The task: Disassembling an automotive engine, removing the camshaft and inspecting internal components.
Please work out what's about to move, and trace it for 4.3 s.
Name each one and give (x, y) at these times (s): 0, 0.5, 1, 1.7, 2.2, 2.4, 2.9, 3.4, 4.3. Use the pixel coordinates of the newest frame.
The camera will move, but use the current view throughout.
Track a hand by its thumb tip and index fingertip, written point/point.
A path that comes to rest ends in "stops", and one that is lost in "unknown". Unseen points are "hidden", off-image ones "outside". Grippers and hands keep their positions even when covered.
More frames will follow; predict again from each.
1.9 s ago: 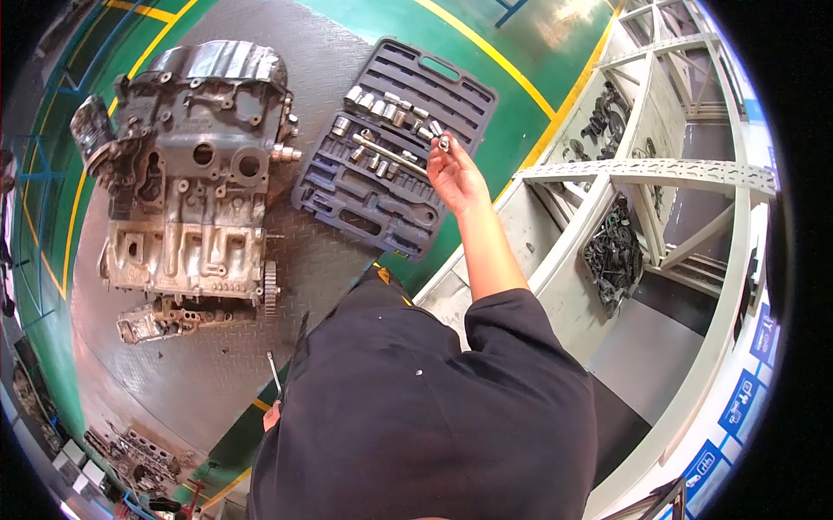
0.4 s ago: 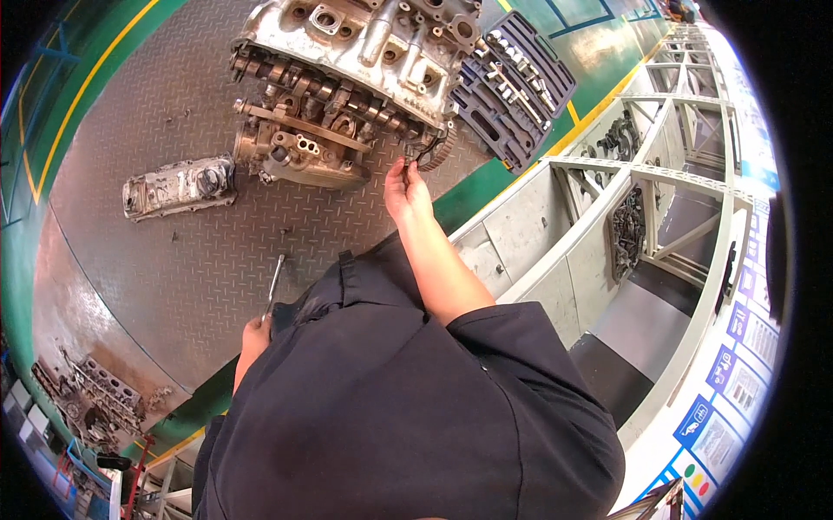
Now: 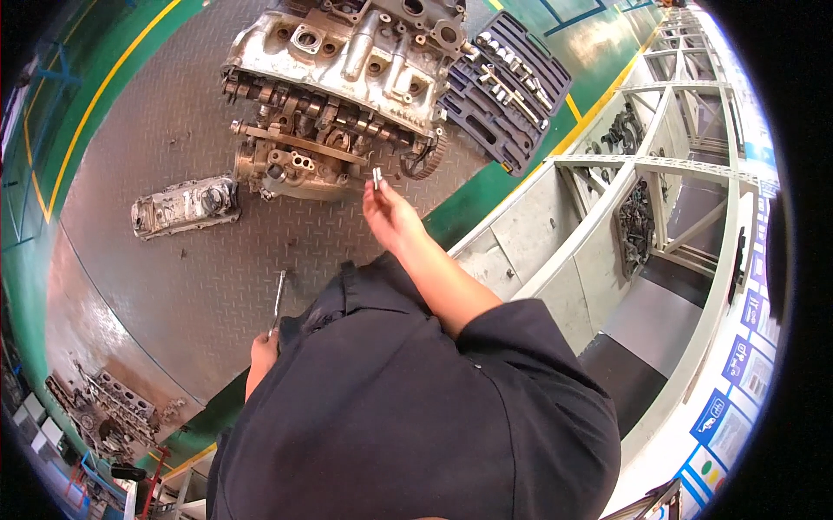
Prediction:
chrome socket: (377, 177) (452, 178) (553, 104) (575, 92) (550, 87) (510, 97) hidden hidden hidden
cranked speed handle wrench: (276, 312) (283, 314) (334, 298) (345, 290) (344, 281) (340, 282) (343, 273) (349, 270) (358, 280)
left hand: (274, 329)/(274, 339) (284, 328)/(283, 338) (332, 327)/(336, 336) (349, 325)/(351, 330) (346, 312)/(349, 319) (344, 318)/(346, 321) (349, 308)/(351, 312) (356, 309)/(357, 313) (367, 316)/(368, 317)
right hand: (383, 183)/(376, 181) (475, 179)/(441, 174) (566, 106)/(546, 99) (582, 106)/(572, 85) (553, 98)/(553, 88) (507, 95)/(509, 96) (539, 100)/(543, 94) (514, 85)/(519, 78) (566, 67)/(561, 60)

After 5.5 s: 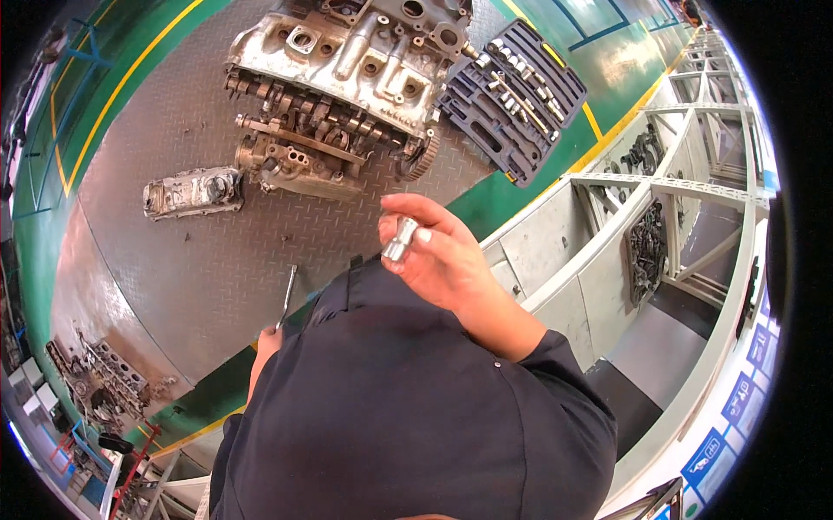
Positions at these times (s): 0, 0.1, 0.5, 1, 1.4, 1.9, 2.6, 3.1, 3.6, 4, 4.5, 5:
chrome socket: (400, 239) (382, 256) (353, 238) (381, 185) (393, 166) (391, 166) (394, 167) (395, 169) stops
cranked speed handle wrench: (285, 307) (285, 305) (286, 305) (281, 307) (277, 307) (272, 306) (289, 286) (329, 251) (349, 236) (352, 238) (356, 237) (361, 238)
left hand: (281, 326)/(280, 329) (279, 324)/(278, 327) (282, 323)/(283, 326) (277, 325)/(277, 330) (272, 325)/(271, 333) (265, 324)/(262, 332) (291, 299)/(286, 311) (327, 259)/(317, 276) (348, 240)/(338, 259) (348, 238)/(344, 261) (343, 236)/(331, 253) (351, 236)/(351, 257)
right hand: (426, 233)/(386, 199) (413, 251)/(374, 210) (367, 221)/(345, 217) (386, 191)/(382, 189) (395, 174)/(390, 173) (392, 175)/(389, 173) (391, 173)/(390, 172) (406, 224)/(398, 222) (429, 231)/(423, 230) (409, 227)/(399, 230) (381, 200)/(373, 215) (379, 200)/(375, 213)

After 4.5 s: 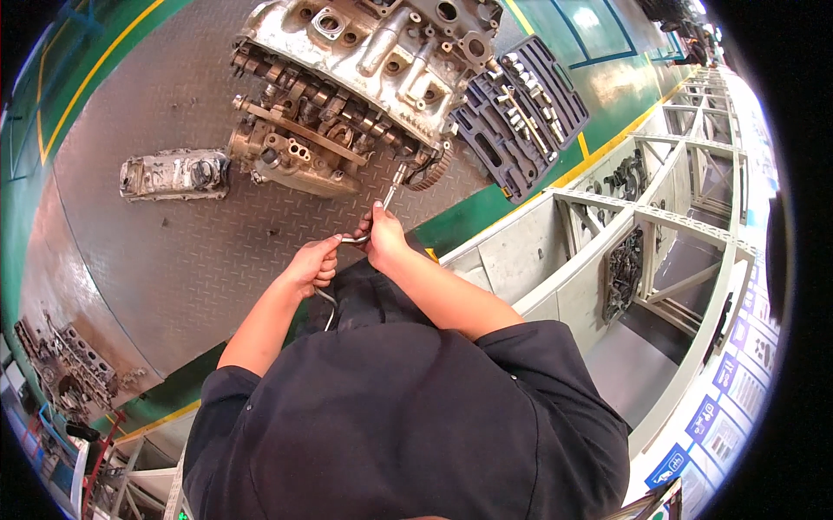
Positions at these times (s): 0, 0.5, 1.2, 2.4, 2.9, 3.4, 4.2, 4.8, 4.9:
chrome socket: (400, 174) (399, 177) (404, 176) (401, 176) (406, 173) (396, 175) (398, 173) (398, 139) (396, 139)
cranked speed handle wrench: (350, 239) (353, 240) (336, 234) (343, 229) (348, 238) (348, 261) (350, 269) (359, 248) (355, 251)
left hand: (337, 237)/(324, 255) (343, 236)/(340, 258) (330, 284)/(327, 294) (339, 285)/(336, 296) (329, 286)/(326, 292) (305, 278)/(299, 273) (303, 277)/(299, 276) (312, 268)/(311, 264) (311, 271)/(308, 265)
right hand: (378, 203)/(369, 217) (376, 202)/(371, 215) (370, 211)/(378, 226) (279, 264)/(260, 239) (364, 258)/(375, 250) (348, 259)/(345, 256) (339, 253)/(352, 260) (348, 232)/(363, 238) (345, 234)/(361, 241)

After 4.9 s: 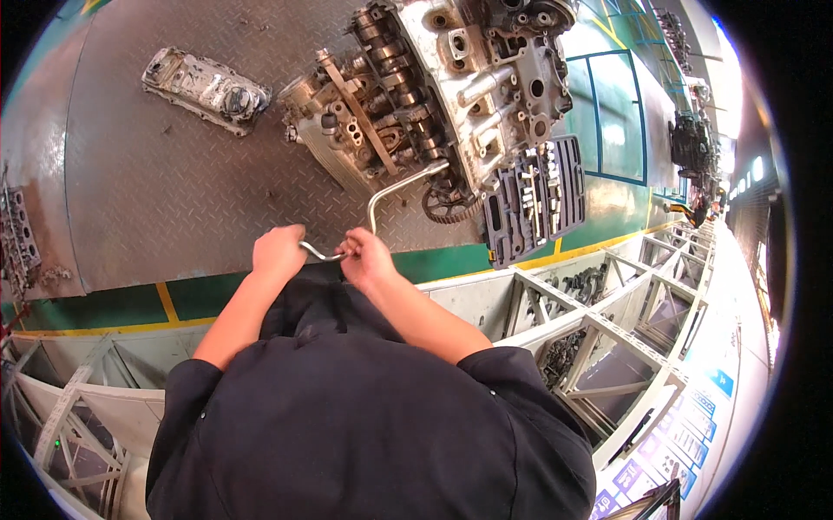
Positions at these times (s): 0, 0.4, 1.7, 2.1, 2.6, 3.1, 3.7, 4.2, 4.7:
chrome socket: (437, 166) (450, 220) (520, 216) (532, 212) (526, 208) (523, 206) (521, 199) (519, 195) (516, 193)
cranked speed handle wrench: (351, 250) (412, 278) (512, 280) (520, 273) (516, 272) (514, 270) (515, 263) stops
left hand: (299, 250)/(297, 243) (353, 195)/(352, 189) (419, 188)/(405, 183) (420, 184)/(402, 182) (419, 188)/(408, 184) (418, 186)/(406, 183) (416, 184)/(405, 185) (418, 186)/(404, 182) (409, 186)/(394, 190)
right hand: (348, 229)/(362, 243) (398, 281)/(400, 292) (505, 284)/(506, 293) (512, 277)/(517, 290) (507, 275)/(512, 287) (505, 272)/(509, 284) (507, 269)/(511, 280) (505, 265)/(507, 275) (504, 263)/(507, 274)

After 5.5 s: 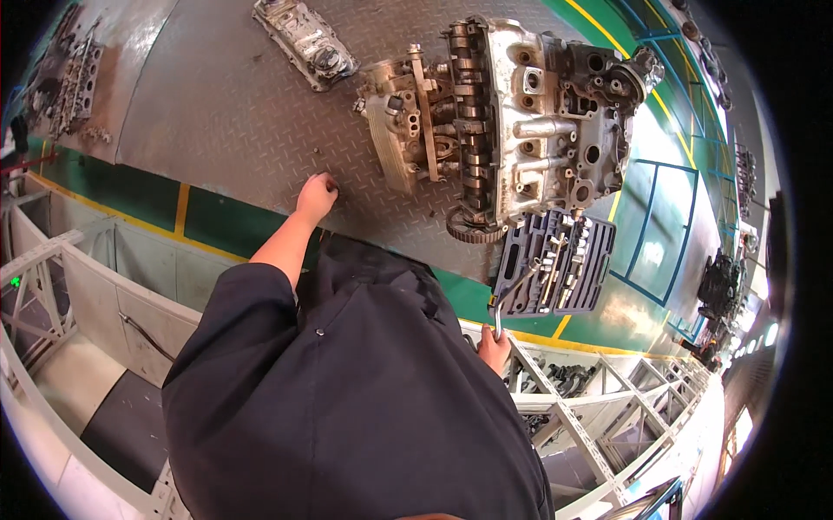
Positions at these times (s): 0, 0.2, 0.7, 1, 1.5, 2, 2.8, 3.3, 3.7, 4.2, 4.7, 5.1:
chrome socket: (535, 265) (507, 270) (495, 299) (489, 314) (492, 298) (494, 282) (487, 275) (491, 275) (489, 273) (487, 284) (497, 276) (491, 271)
cranked speed handle wrench: (498, 325) (476, 324) (444, 353) (430, 361) (439, 351) (450, 342) (445, 337) (447, 336) (444, 333) (440, 342) (447, 333) (442, 331)
small dark bolt: (331, 186) (333, 183) (360, 158) stops
left hand: (333, 190)/(332, 184) (338, 194)/(339, 189) (485, 244)/(465, 210) (464, 244)/(451, 217) (463, 247)/(462, 234) (467, 247)/(466, 234) (464, 250)/(468, 240) (447, 240)/(455, 233) (475, 246)/(470, 238) (471, 239)/(466, 231) stops
right hand: (488, 324)/(488, 338) (464, 323)/(462, 332) (434, 348)/(430, 363) (420, 356)/(415, 367) (430, 346)/(426, 361) (439, 336)/(435, 351) (434, 333)/(432, 350) (436, 332)/(434, 350) (433, 331)/(430, 348) (430, 338)/(427, 352) (437, 330)/(433, 344) (431, 328)/(428, 344)

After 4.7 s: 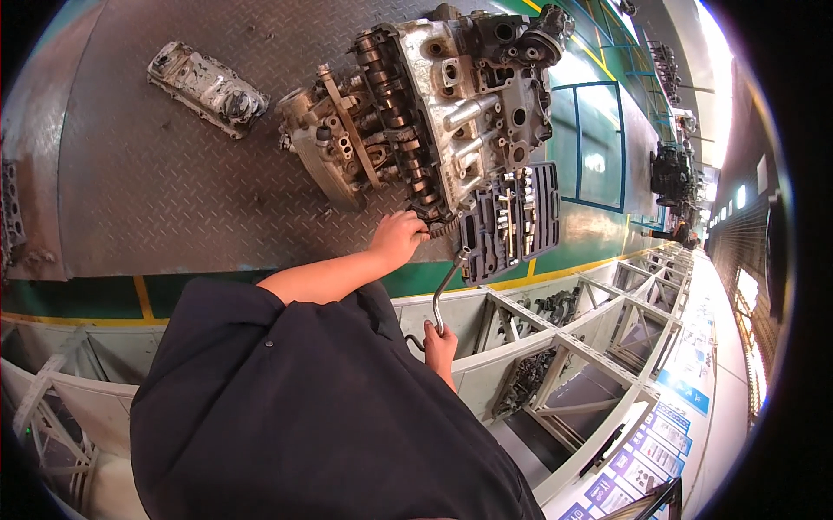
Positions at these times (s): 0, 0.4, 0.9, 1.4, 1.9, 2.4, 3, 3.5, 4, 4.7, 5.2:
chrome socket: (463, 255) (457, 252) (457, 265) (458, 264) (461, 246) (448, 174) (393, 142) (392, 144) (392, 144) (393, 143) (383, 144)
cranked speed handle wrench: (439, 321) (433, 321) (432, 332) (432, 332) (441, 323) (434, 275) (340, 229) (339, 225) (328, 222) (303, 185) (293, 201)
left hand: (428, 239)/(422, 233) (430, 238)/(426, 232) (399, 237)/(406, 220) (424, 244)/(423, 233) (439, 226)/(435, 218) (387, 180)/(386, 174) (295, 298)/(278, 280) (296, 292)/(278, 275) (278, 262)/(266, 251) (245, 256)/(228, 261) (238, 244)/(231, 241)
right hand: (428, 322)/(430, 335) (422, 322)/(426, 336) (421, 332)/(422, 345) (422, 332)/(423, 346) (433, 324)/(432, 341) (438, 280)/(432, 302) (350, 222)/(345, 257) (349, 218)/(347, 255) (338, 211)/(331, 236) (325, 162)/(319, 153) (291, 193)/(293, 197)

